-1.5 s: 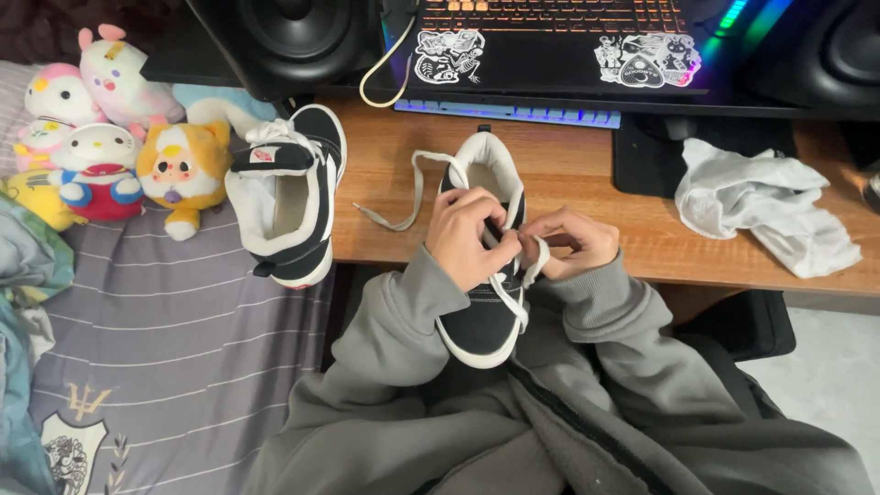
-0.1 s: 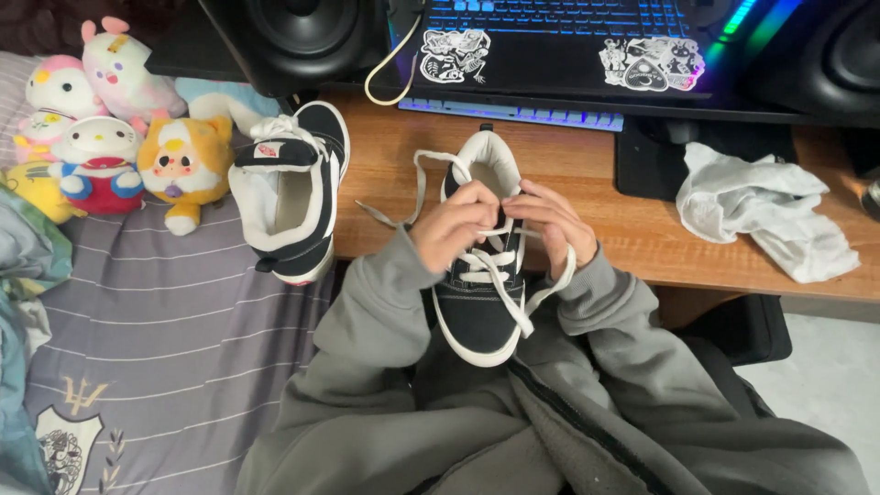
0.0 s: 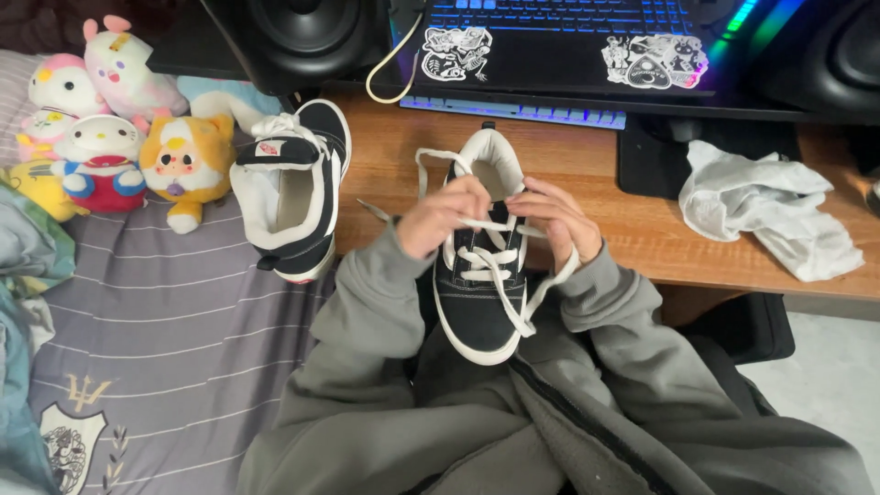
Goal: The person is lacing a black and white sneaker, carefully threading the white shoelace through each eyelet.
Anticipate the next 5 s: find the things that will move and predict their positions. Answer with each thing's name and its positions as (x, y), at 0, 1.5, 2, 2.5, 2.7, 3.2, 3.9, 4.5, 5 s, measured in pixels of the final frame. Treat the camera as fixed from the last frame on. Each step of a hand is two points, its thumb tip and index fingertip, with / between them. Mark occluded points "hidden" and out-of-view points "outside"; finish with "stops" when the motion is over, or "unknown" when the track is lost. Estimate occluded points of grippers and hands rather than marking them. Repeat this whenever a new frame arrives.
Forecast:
black and white sneaker: (481, 247) (480, 245) (482, 244) (480, 246) (480, 245) (492, 245) (508, 244) stops
white shoelace: (490, 253) (478, 234) (481, 228) (521, 253) (528, 226) (525, 224) (513, 264) (522, 252) (512, 249)
left hand: (463, 217)/(465, 233) (348, 150)/(357, 176) (379, 160)/(405, 174) (487, 203)/(490, 184) (484, 200)/(480, 185) (485, 180)/(480, 179) (492, 258)/(485, 243) (398, 261)/(399, 282) (426, 259)/(435, 253)
right hand: (557, 222)/(510, 211) (500, 251)/(512, 205) (512, 250)/(545, 178) (706, 281)/(671, 287) (766, 176)/(735, 214) (644, 105)/(675, 117) (509, 283)/(516, 274) (657, 202)/(640, 248) (559, 214)/(580, 190)

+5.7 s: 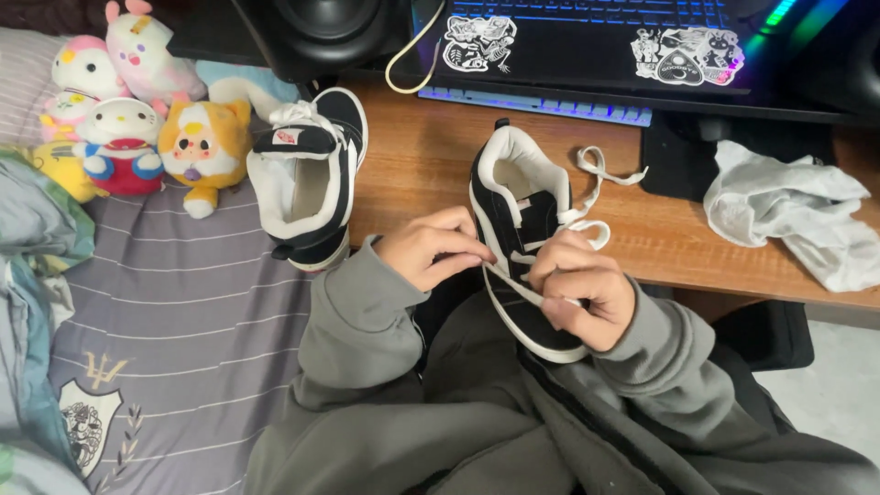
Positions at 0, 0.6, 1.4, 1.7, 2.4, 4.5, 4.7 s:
white shoelace: (536, 261) (518, 271) (513, 263) (511, 262) (509, 261) (546, 239) (543, 240)
left hand: (483, 257)/(492, 256) (499, 234)/(507, 236) (505, 231)/(513, 228) (506, 232)/(514, 231) (503, 233)/(508, 230) (515, 209)/(512, 211) (531, 239)/(527, 222)
right hand: (539, 300)/(554, 324) (522, 234)/(525, 217) (518, 236)/(516, 226) (517, 235)/(516, 226) (516, 230)/(515, 222) (825, 217)/(846, 181) (835, 176)/(841, 174)

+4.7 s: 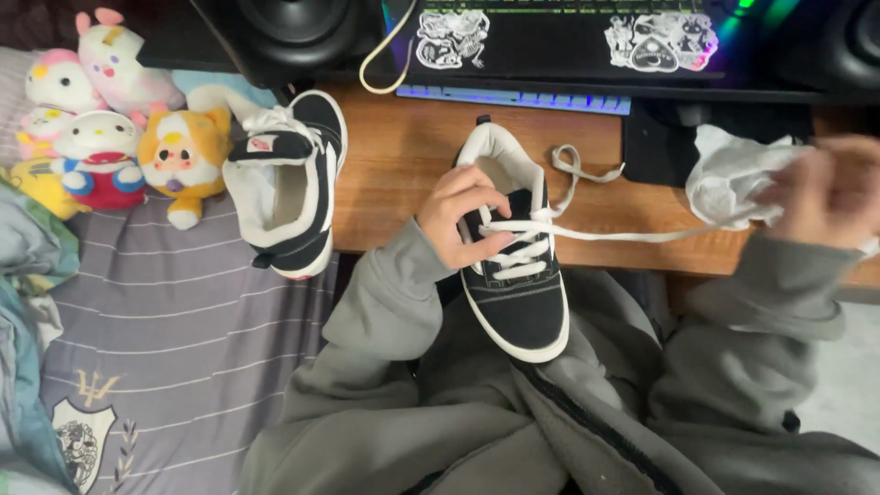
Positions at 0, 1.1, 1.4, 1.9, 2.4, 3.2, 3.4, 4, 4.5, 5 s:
white shoelace: (529, 232) (522, 247) (524, 230) (528, 251) (539, 247) stops
left hand: (511, 232)/(507, 215) (495, 216)/(479, 237) (480, 210)/(472, 234) (509, 206)/(520, 196) (540, 200)/(527, 199) (529, 209)/(529, 208) (530, 208)/(529, 204) (533, 206)/(535, 197) (530, 203)/(523, 204) (534, 206)/(527, 206)
right hand: (814, 155)/(819, 152) (551, 265)/(556, 236) (713, 196)/(721, 190) (668, 211)/(584, 248) (572, 204)/(576, 187) (560, 202)/(553, 191) (555, 199)/(551, 189) (551, 203)/(557, 197) (573, 216)/(527, 183) (581, 214)/(526, 182)

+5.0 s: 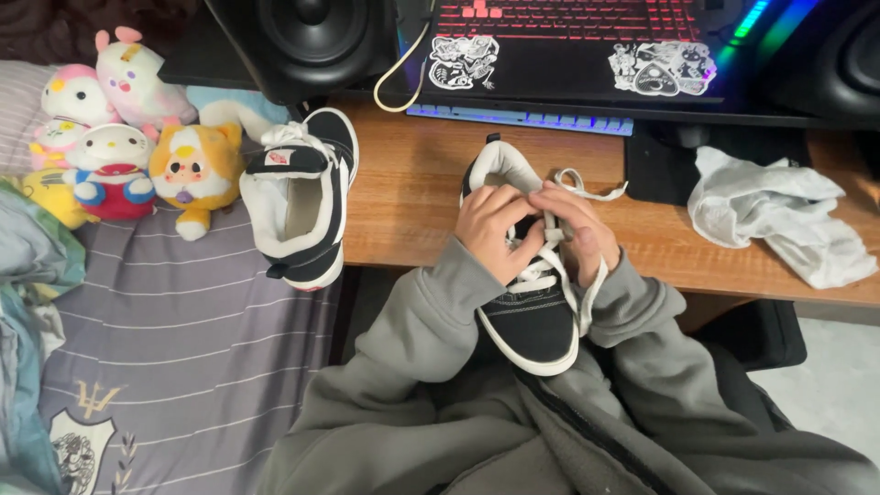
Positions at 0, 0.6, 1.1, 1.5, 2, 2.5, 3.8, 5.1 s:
white shoelace: (546, 257) (542, 256) (528, 248) (527, 245) (524, 241) (523, 240) (543, 244) (550, 252)
left hand: (544, 222)/(537, 221) (528, 210)/(525, 223) (433, 171)/(438, 179) (423, 169)/(422, 179) (429, 175)/(413, 182) (430, 160)/(417, 163) (498, 244)/(498, 234) (509, 234)/(510, 222)
right hand: (591, 230)/(536, 198) (592, 218)/(547, 203) (590, 213)/(545, 199) (569, 221)/(542, 204) (564, 240)/(543, 206) (555, 239)/(548, 203) (850, 334)/(869, 346) (649, 221)/(665, 170)

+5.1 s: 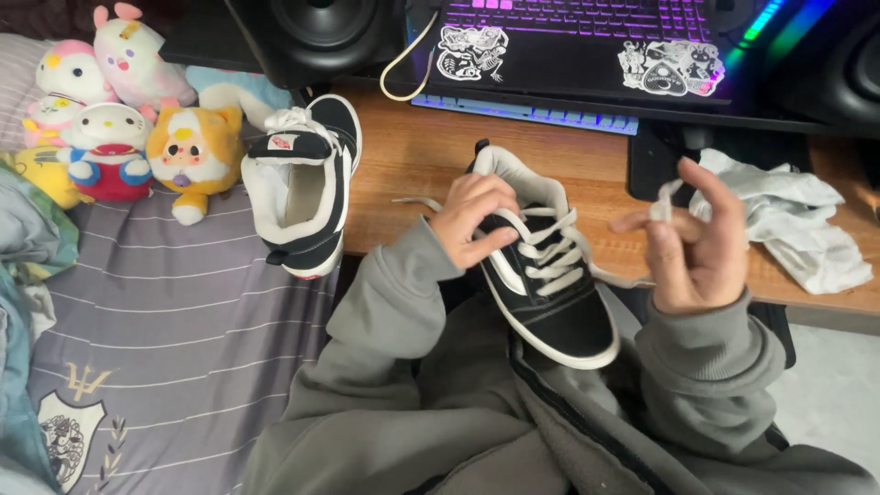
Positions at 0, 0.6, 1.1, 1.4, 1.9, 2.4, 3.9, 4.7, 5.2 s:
left hand: (515, 231)/(516, 220) (532, 252)/(527, 242) (538, 244)/(531, 237) (532, 243)/(531, 238) (528, 242)/(530, 242) (527, 242)/(530, 243) (537, 249)/(535, 243) (542, 256)/(548, 241) (499, 223)/(501, 226)
right hand: (658, 223)/(677, 173) (558, 265)/(558, 249) (546, 253)/(552, 249) (551, 255)/(551, 254) (550, 258)/(553, 257) (536, 267)/(552, 275) (535, 261)/(545, 263) (550, 273)/(564, 247) (694, 247)/(666, 259)

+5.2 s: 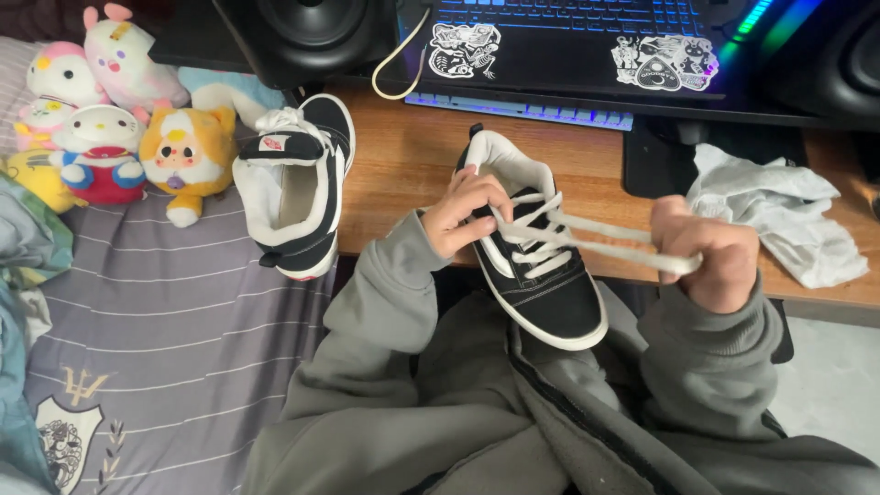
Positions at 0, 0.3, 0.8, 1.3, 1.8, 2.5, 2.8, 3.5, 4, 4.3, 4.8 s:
white shoelace: (550, 238) (527, 250) (519, 250) (536, 236) (540, 230) (537, 243) (536, 236) (540, 234) (533, 230) (535, 234) (549, 231)
left hand: (492, 218)/(495, 222) (500, 217)/(487, 201) (505, 215)/(513, 201) (498, 212)/(499, 215) (492, 203)/(495, 214) (529, 220)/(525, 204) (540, 243)/(535, 214) (533, 208)/(535, 215) (524, 229)/(524, 219) (529, 231)/(531, 213) (547, 245)/(555, 203)
right hand: (688, 239)/(661, 251) (529, 212)/(528, 200) (514, 222)/(519, 215) (622, 178)/(627, 181) (852, 168)/(836, 182) (553, 220)/(545, 211) (552, 219)/(553, 198) (576, 226)/(585, 226) (544, 211)/(533, 214) (548, 194)/(550, 209) (579, 220)/(572, 225)

